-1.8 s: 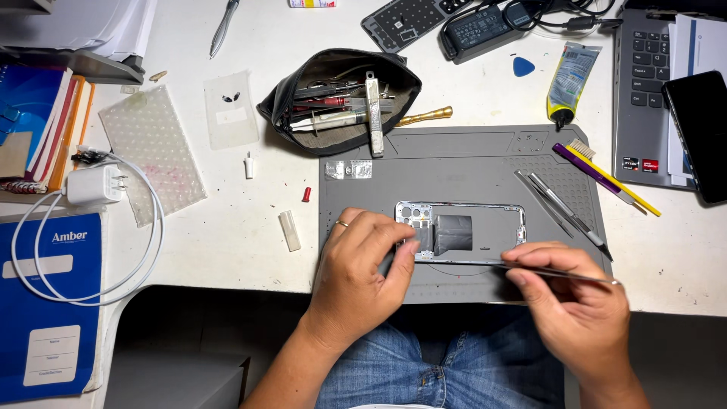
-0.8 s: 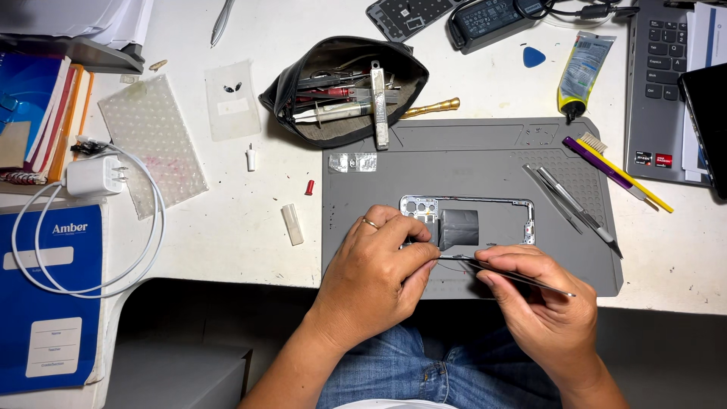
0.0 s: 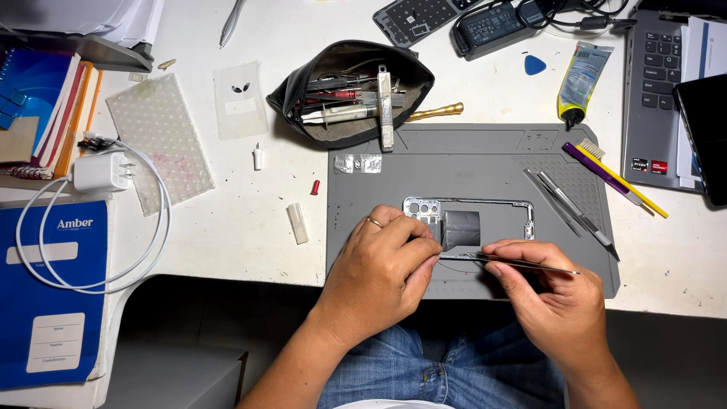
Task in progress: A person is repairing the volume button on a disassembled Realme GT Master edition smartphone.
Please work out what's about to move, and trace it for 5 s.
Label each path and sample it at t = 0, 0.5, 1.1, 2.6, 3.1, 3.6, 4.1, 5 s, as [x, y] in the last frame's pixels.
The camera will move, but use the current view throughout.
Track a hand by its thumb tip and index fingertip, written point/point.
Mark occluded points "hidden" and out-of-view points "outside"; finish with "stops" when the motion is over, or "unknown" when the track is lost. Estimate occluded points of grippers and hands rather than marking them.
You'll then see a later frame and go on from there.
metal tweezers: [518, 264] [527, 259] [530, 250] [546, 269] [545, 266] [546, 261] [535, 232] [514, 235]
left hand: [428, 253]/[435, 253] [433, 250]/[440, 250] [444, 244]/[443, 253] [464, 272]/[460, 257] [465, 273]/[460, 257] [468, 274]/[464, 255] [450, 276]/[443, 256] [424, 268]/[422, 247]
right hand: [493, 266]/[497, 255] [498, 261]/[503, 251] [491, 254]/[495, 246] [507, 265]/[519, 258] [506, 263]/[518, 256] [510, 258]/[518, 249] [514, 229]/[515, 223] [477, 242]/[484, 232]

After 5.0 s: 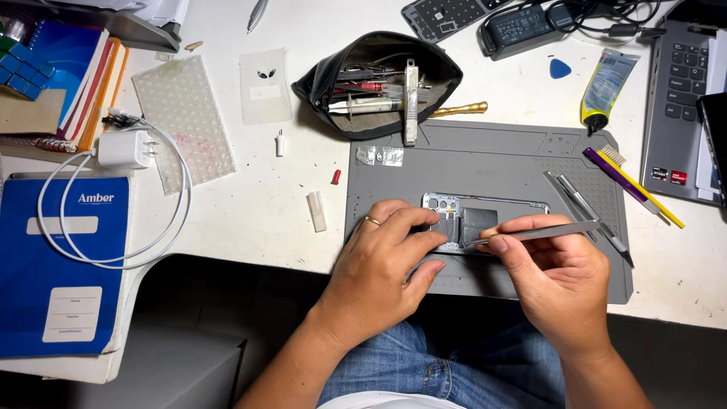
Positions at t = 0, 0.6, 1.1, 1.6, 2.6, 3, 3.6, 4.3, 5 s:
metal tweezers: [534, 234] [501, 234] [492, 231] [492, 229] [489, 222] [496, 216] [517, 202] [530, 205] [491, 226]
left hand: [442, 261]/[442, 241] [426, 252]/[451, 243] [427, 251]/[452, 244] [430, 252]/[453, 237] [430, 252]/[448, 243] [430, 253]/[448, 241] [448, 256]/[451, 235] [438, 256]/[450, 238] [428, 253]/[453, 244]
right hand: [495, 239]/[503, 230] [475, 246]/[484, 249] [470, 246]/[476, 243] [469, 244]/[474, 242] [468, 240]/[471, 231] [473, 232]/[476, 222] [510, 204]/[506, 199] [501, 216]/[507, 207] [472, 242]/[476, 239]

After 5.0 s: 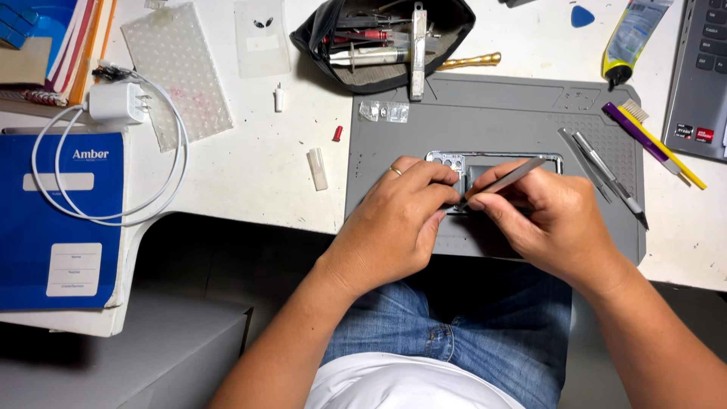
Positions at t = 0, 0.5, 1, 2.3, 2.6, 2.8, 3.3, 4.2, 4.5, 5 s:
metal tweezers: [500, 184] [506, 165] [521, 157] [501, 178] [507, 179] [512, 179] [523, 176] [515, 181] [514, 181] [522, 177]
left hand: [432, 212]/[458, 202] [438, 215]/[458, 203] [436, 219]/[457, 205] [455, 213]/[466, 212] stops
right hand: [478, 201]/[483, 198] [479, 188]/[484, 179] [492, 179]/[497, 170] [486, 197]/[489, 186] [490, 198]/[490, 187] [490, 199]/[489, 185] [496, 196]/[497, 181] [496, 197]/[496, 184] [494, 199]/[494, 186] [498, 195]/[500, 183]

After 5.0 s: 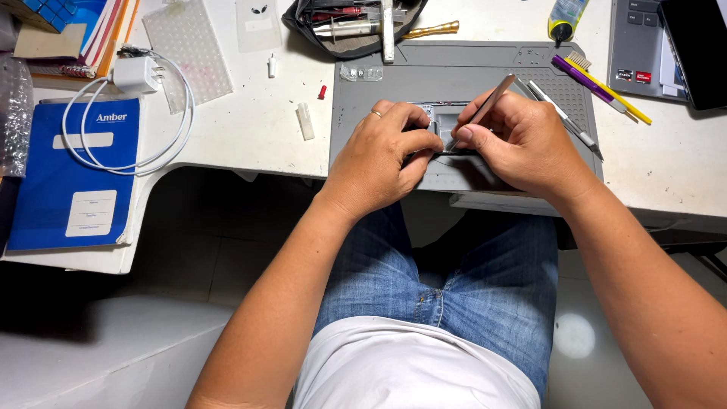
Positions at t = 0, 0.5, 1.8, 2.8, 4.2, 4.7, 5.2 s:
left hand: [428, 151]/[435, 150] [427, 152]/[436, 150] [427, 151]/[433, 137] [428, 152]/[432, 138] [427, 154]/[431, 137] [420, 149]/[429, 127] [421, 139]/[428, 124]

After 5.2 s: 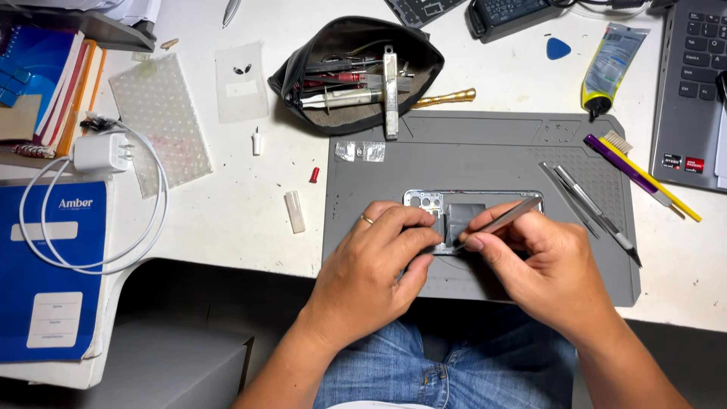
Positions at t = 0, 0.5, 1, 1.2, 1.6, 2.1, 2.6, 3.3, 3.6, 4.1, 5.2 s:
metal tweezers: [498, 224] [497, 229] [499, 227] [499, 226] [503, 225] [596, 293] [580, 392] [614, 264] [575, 254] stops
left hand: [428, 252]/[438, 238] [426, 251]/[435, 240] [425, 251]/[436, 240] [427, 251]/[436, 240] [426, 252]/[437, 241] [430, 272]/[439, 266] [487, 369]/[482, 376] [445, 332]/[439, 366] [413, 303]/[411, 331] [401, 280]/[402, 303] [402, 275]/[404, 299]
right hand: [475, 239]/[472, 232] [474, 242]/[474, 239] [473, 243]/[474, 238] [473, 243]/[475, 237] [479, 241]/[477, 234] [541, 293]/[544, 281] [529, 391]/[528, 371] [571, 268]/[587, 252] [547, 255]/[558, 244] stops

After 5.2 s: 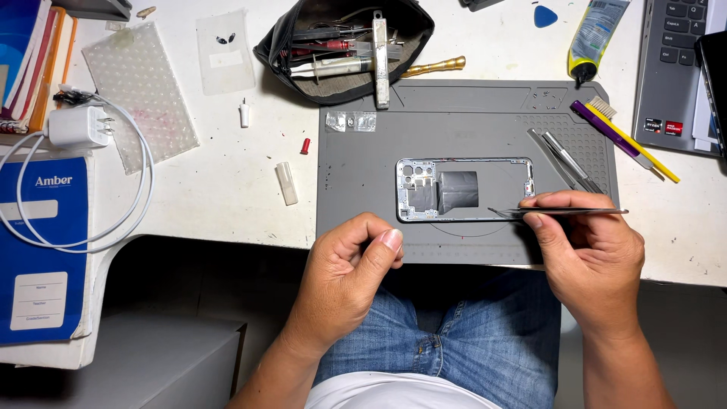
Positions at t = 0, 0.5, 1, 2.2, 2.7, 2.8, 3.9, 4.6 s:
metal tweezers: [560, 211] [568, 208] [578, 263] [584, 267] [586, 252] [586, 250] [563, 215] [564, 214]
left hand: [395, 236]/[396, 260] [420, 234]/[419, 248] [489, 281]/[496, 281] [442, 282]/[439, 292] [422, 261]/[423, 270] [410, 254]/[417, 259] [380, 182]/[386, 174] [380, 182]/[387, 174]
right hand: [533, 215]/[543, 204] [540, 212]/[553, 200] [550, 279]/[562, 256] [571, 270]/[568, 258] [573, 246]/[567, 257] [575, 244]/[569, 253] [541, 218]/[554, 209] [541, 219]/[555, 209]

